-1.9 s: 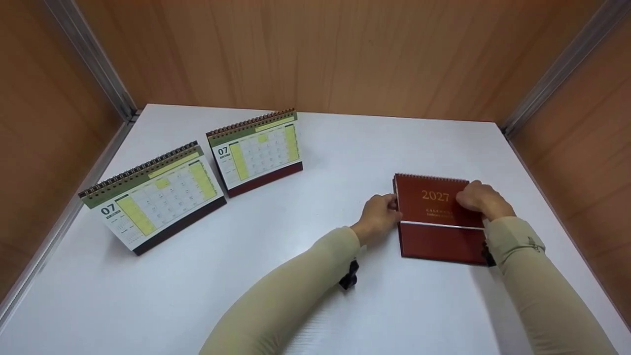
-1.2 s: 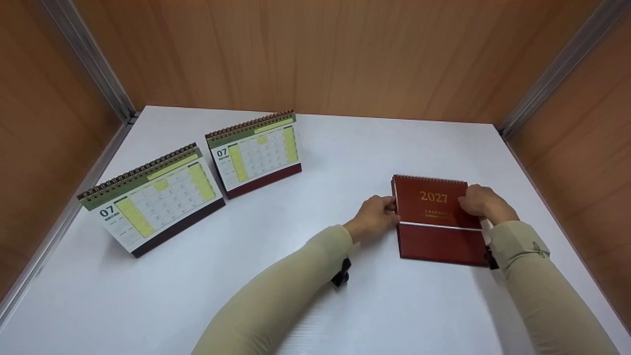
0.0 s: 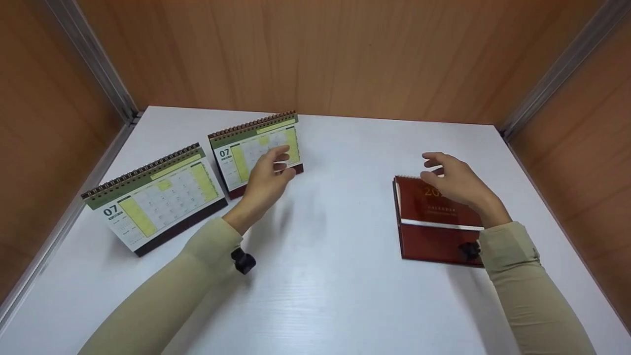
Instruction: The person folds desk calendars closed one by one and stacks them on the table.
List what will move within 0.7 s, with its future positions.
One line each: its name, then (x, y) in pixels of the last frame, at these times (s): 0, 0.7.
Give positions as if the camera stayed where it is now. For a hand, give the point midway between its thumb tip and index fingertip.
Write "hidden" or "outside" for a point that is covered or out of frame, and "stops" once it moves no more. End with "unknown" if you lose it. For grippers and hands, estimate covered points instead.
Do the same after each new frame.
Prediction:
left hand: (288, 159) (242, 158)
right hand: (416, 165) (354, 145)

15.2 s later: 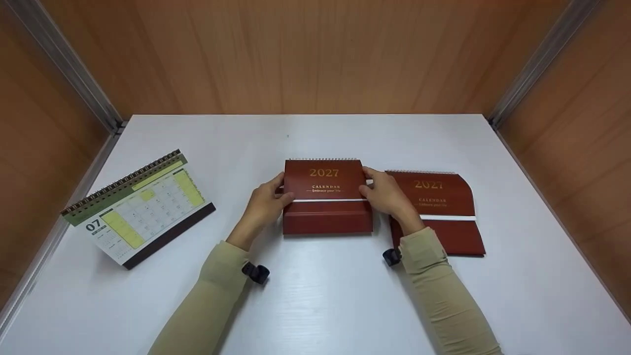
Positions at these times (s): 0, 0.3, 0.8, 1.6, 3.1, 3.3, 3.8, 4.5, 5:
left hand: (285, 182) (286, 183) (286, 184) (285, 185) (293, 164) (297, 166) (303, 175) (304, 181) (304, 183)
right hand: (357, 176) (356, 177) (355, 180) (354, 183) (336, 167) (331, 167) (326, 174) (324, 179) (325, 180)

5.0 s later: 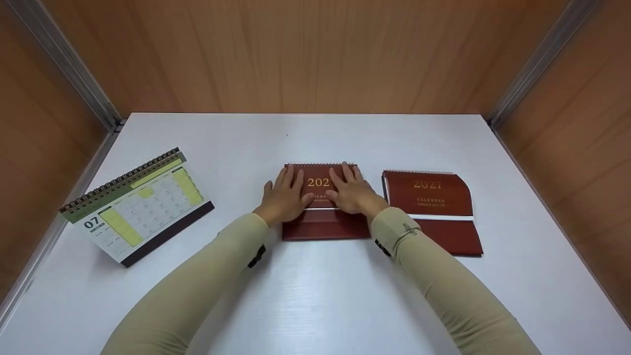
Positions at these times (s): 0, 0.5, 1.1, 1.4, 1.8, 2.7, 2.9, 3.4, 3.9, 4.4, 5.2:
dark red 2027 desk calendar: (323, 201) (324, 201) (324, 201) (324, 201) (325, 201) (324, 199) (323, 197) (348, 180) (402, 186) (426, 197) (430, 205)
left hand: (303, 182) (294, 182) (290, 184) (285, 186) (285, 193) (282, 192) (281, 189) (305, 169) (357, 175) (381, 186) (387, 194)
right hand: (324, 179) (331, 179) (347, 184) (349, 187) (348, 187) (350, 181) (349, 179) (376, 162) (424, 168) (451, 176) (457, 183)

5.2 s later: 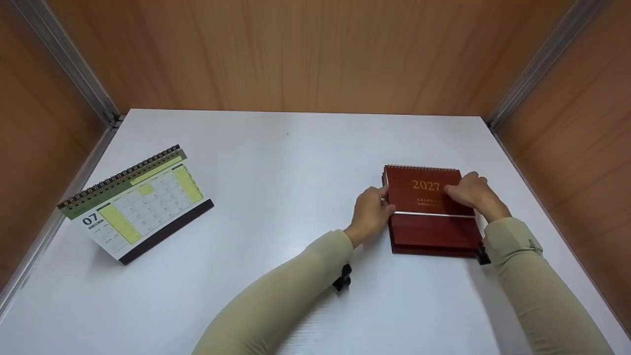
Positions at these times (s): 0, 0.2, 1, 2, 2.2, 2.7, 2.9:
left hand: (387, 194) (387, 196) (387, 200) (356, 190) (330, 183) (262, 172) (244, 172)
right hand: (457, 185) (457, 186) (454, 190) (432, 168) (408, 165) (358, 160) (341, 159)

